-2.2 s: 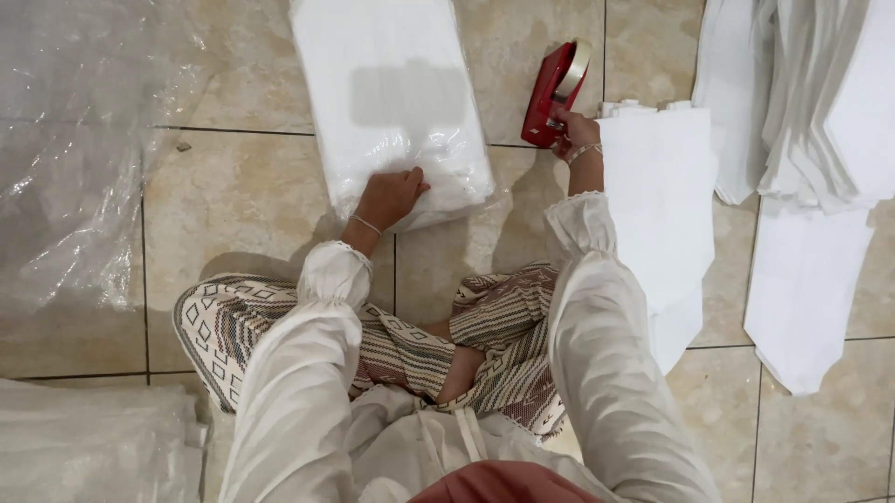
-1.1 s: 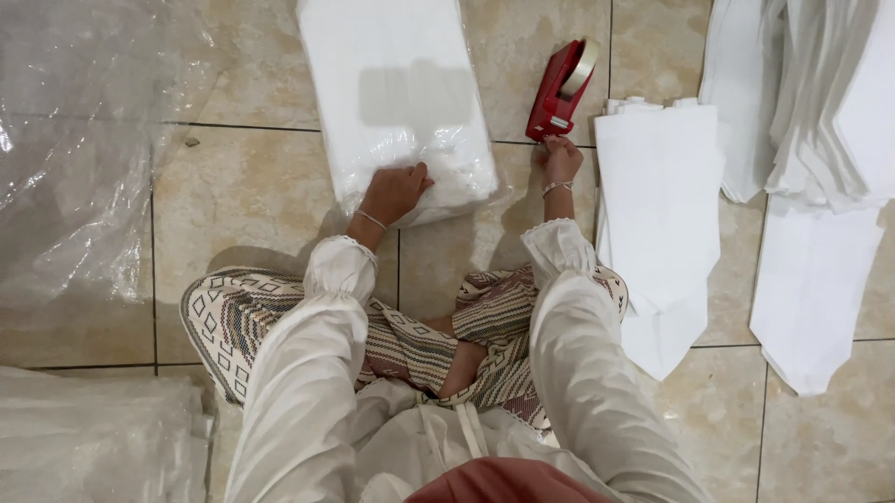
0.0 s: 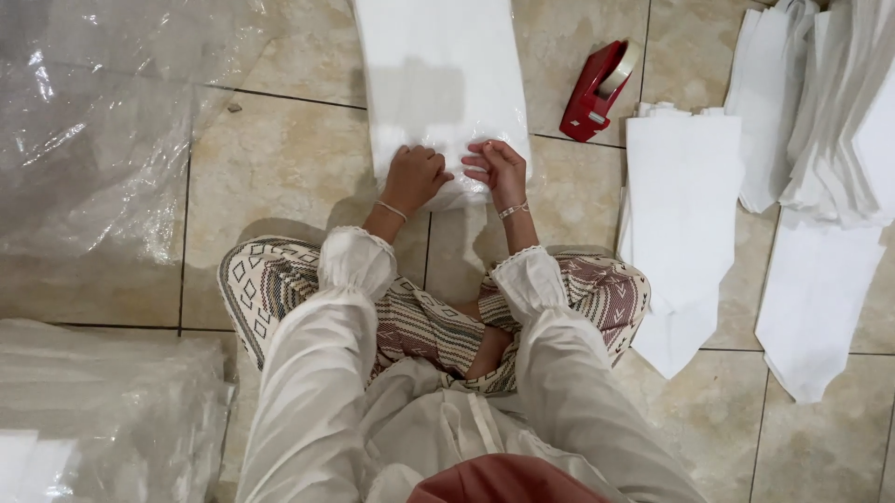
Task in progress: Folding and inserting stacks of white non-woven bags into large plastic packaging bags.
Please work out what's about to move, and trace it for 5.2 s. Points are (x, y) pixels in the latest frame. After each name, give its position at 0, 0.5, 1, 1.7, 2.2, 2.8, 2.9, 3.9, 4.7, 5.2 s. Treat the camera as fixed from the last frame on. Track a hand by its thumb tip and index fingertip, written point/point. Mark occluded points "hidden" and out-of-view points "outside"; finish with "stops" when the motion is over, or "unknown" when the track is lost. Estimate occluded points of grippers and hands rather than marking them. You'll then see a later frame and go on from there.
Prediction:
strip of clear tape: hidden hidden hidden hidden hidden hidden hidden hidden (576, 135) (574, 166)
left hand: (449, 175)/(436, 171) (449, 172)/(435, 171) (449, 172)/(436, 172) (452, 171)/(435, 170) (453, 169)/(436, 168) (451, 172)/(435, 171) (449, 172)/(435, 170) (572, 120)/(576, 108) (574, 119)/(579, 111) (439, 158)/(422, 146)
right hand: (486, 145)/(484, 147) (460, 171)/(464, 167) (466, 168)/(468, 166) (481, 180)/(491, 164) (481, 158)/(488, 137) (477, 171)/(476, 157) (477, 157)/(474, 142) (594, 112)/(593, 113) (574, 139)/(570, 140) (578, 166)/(577, 163)

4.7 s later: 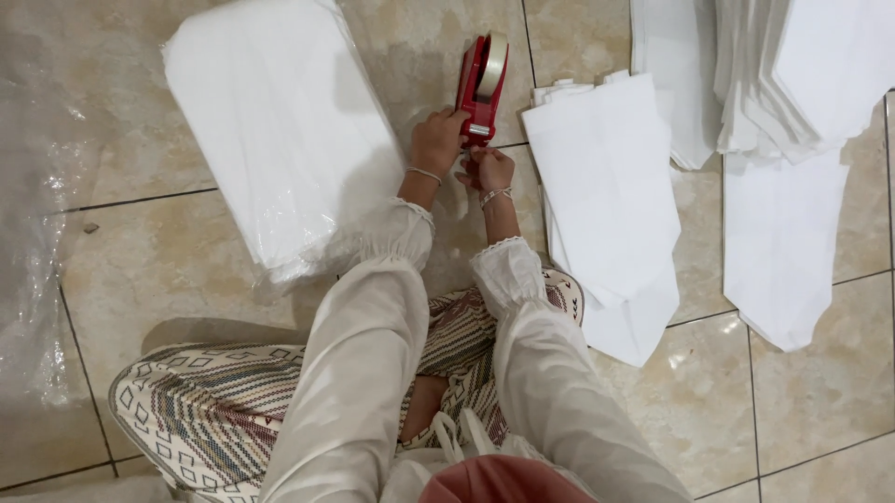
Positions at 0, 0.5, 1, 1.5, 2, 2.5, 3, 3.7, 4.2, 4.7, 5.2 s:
plastic-wrapped pack of white bags: (284, 133) (307, 143) (311, 125) (308, 134) (312, 127) (316, 128) (339, 125) (329, 127) (328, 124) (327, 126) (318, 132)
strip of clear tape: (474, 145) (466, 192) (287, 228) (287, 225) (286, 224) (286, 250) (309, 257) (303, 264) (292, 264) hidden hidden
left hand: (464, 131)/(468, 119) (301, 238)/(280, 229) (263, 268)/(268, 270) (247, 283)/(253, 273) (271, 264)/(270, 263) (266, 249)/(260, 247) (319, 245)/(320, 252) (308, 246)/(313, 254) (318, 254)/(313, 253) (316, 258)/(309, 250) (235, 208)/(225, 217)
right hand: (472, 150)/(470, 151) (470, 191)/(468, 189) (285, 228)/(285, 222) (287, 227)/(285, 219) (286, 223)/(285, 217) (298, 240)/(294, 239) (315, 262)/(318, 258) (305, 260)/(325, 264) (327, 275)/(316, 251) (301, 262)/(284, 234) (379, 165)/(414, 161)

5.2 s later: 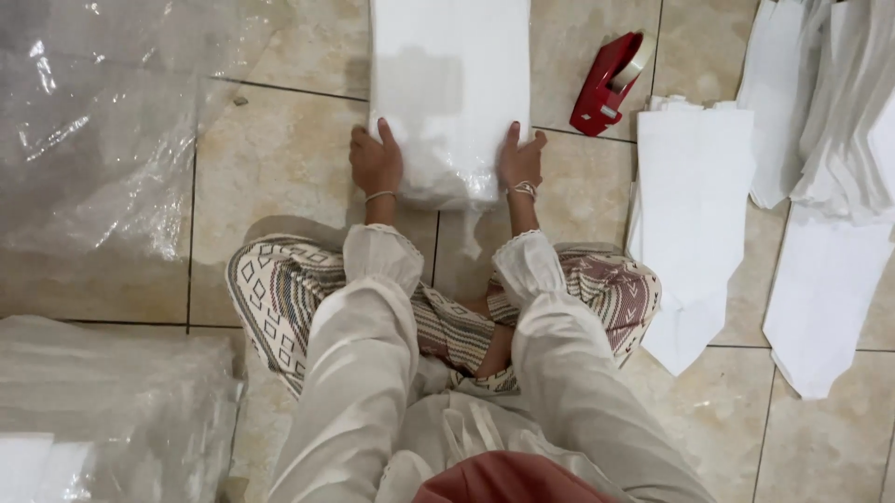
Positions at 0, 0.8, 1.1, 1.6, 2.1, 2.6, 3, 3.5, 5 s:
plastic-wrapped pack of white bags: (449, 87) (453, 110) (454, 105) (453, 120) (386, 159) outside outside outside hidden
stack of folded white bags: (692, 200) (692, 200) (692, 200) (692, 200) (692, 200) (692, 200) hidden hidden (710, 218)
left hand: (381, 124)/(361, 133) (415, 144)/(385, 107) (447, 109)/(426, 72) (400, 129)/(339, 108) (331, 202)/(320, 195) unknown
right hand: (517, 124)/(539, 132) (512, 138)/(546, 124) (471, 101)/(501, 72) (503, 130)/(548, 105) (456, 139)/(455, 137) outside outside outside (732, 285)/(770, 296)

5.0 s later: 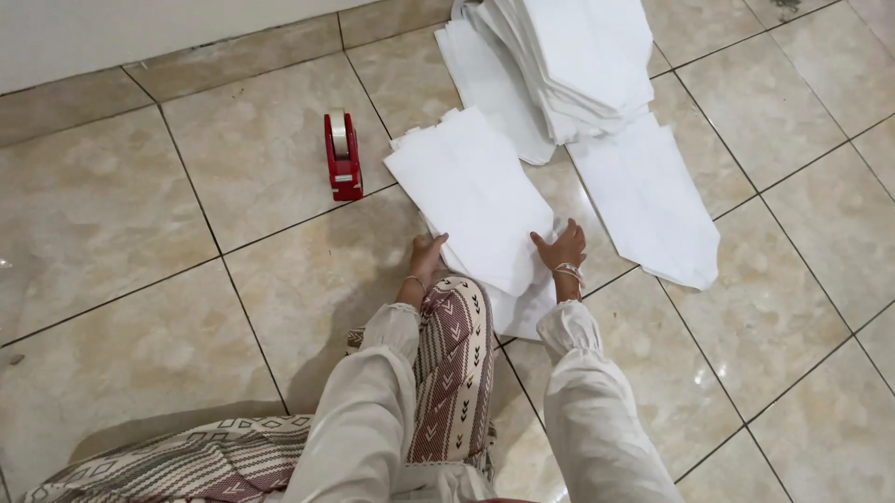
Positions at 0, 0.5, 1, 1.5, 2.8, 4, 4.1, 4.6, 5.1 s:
stack of folded white bags: (473, 196) (470, 199) (417, 167) (408, 197) stops
stack of white bags with handles: (489, 91) (489, 91) (489, 91) (486, 97) (499, 177) (541, 208) (534, 231) (544, 239) (544, 239)
white non-woven bag: hidden hidden hidden hidden hidden (548, 196) (540, 221) (525, 246) (243, 292)
left hand: (453, 230)/(432, 236) (468, 228)/(455, 227) (405, 207)/(365, 190) (513, 177)/(491, 167) (485, 245)/(482, 253) (528, 194)/(495, 190) (523, 216)/(489, 214) (468, 252)/(467, 263) (163, 346)/(119, 365)
right hand: (532, 233)/(572, 221) (510, 233)/(542, 220) (451, 198)/(484, 192) (540, 158)/(541, 162) (504, 241)/(526, 239) (584, 181)/(601, 198) (579, 205)/(597, 222) (460, 238)/(486, 225) (268, 359)/(240, 335)

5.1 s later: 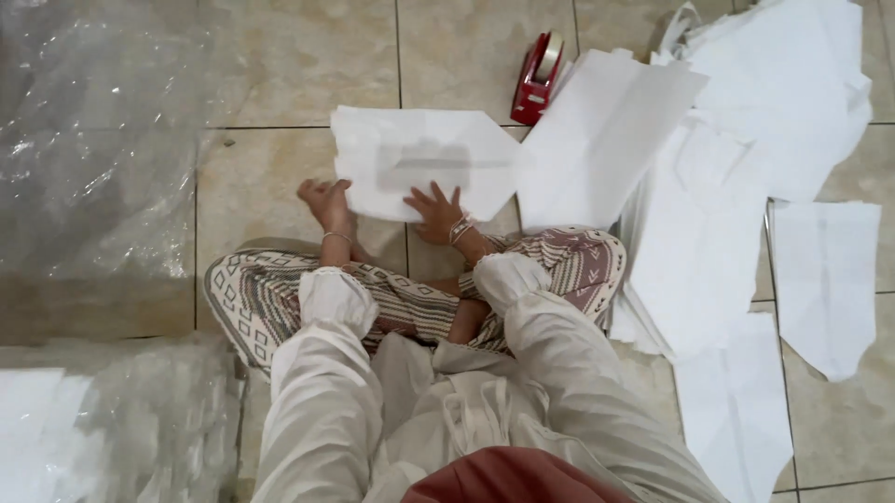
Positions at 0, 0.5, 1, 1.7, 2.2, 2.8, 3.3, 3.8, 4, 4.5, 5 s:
white non-woven bag: (427, 163) (421, 157) (423, 157) (431, 158) (431, 158) (428, 162) (360, 169) hidden hidden hidden hidden
white non-woven bag: (604, 142) (604, 142) (604, 142) (604, 144) (662, 89) (428, 121) (451, 151) (435, 154) stops
white non-woven bag: hidden hidden hidden hidden hidden (602, 136) (602, 136) (602, 136) (602, 136) (606, 136) (624, 126)
left hand: (349, 179)/(310, 180) (411, 203)/(410, 187) (323, 164)/(307, 150) (542, 185)/(538, 168) (533, 110)/(529, 98) (377, 187)/(363, 147) (318, 159)/(322, 160) (373, 168)/(360, 147) (430, 196)/(428, 190) (447, 194)/(446, 180) (555, 206)/(550, 193)
right hand: (419, 229)/(405, 199) (430, 201)/(437, 173) (434, 206)/(442, 176) (614, 181)/(649, 173) (647, 156)/(648, 124) (447, 156)/(446, 146) (405, 194)/(397, 166) (389, 218)/(394, 195) (437, 201)/(435, 190) (594, 175)/(637, 159) (666, 161)/(675, 151)

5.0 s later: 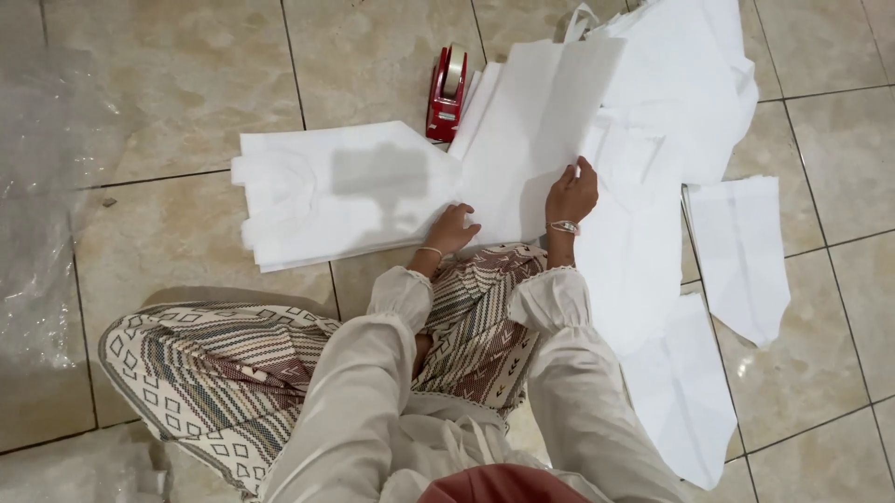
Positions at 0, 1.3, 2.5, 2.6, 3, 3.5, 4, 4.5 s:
white non-woven bag: (531, 140) (331, 194) (342, 195) (339, 193) (309, 217) (191, 199) hidden hidden
white non-woven bag: hidden (511, 157) (594, 111) (589, 98) (300, 160) (312, 182) (336, 191) (332, 192)
left hand: (479, 226)/(473, 212) (208, 224)/(158, 232) (435, 211)/(425, 195) (400, 208)/(395, 199) (341, 239)/(345, 232) (219, 211)/(169, 201) (364, 234)/(355, 209) (415, 238)/(408, 211)
right hand: (576, 170)/(583, 159) (375, 252)/(348, 243) (598, 171)/(601, 158) (575, 172)/(577, 166) (375, 206)/(365, 183) (374, 227)/(355, 194) (403, 209)/(412, 176) (541, 191)/(569, 187)

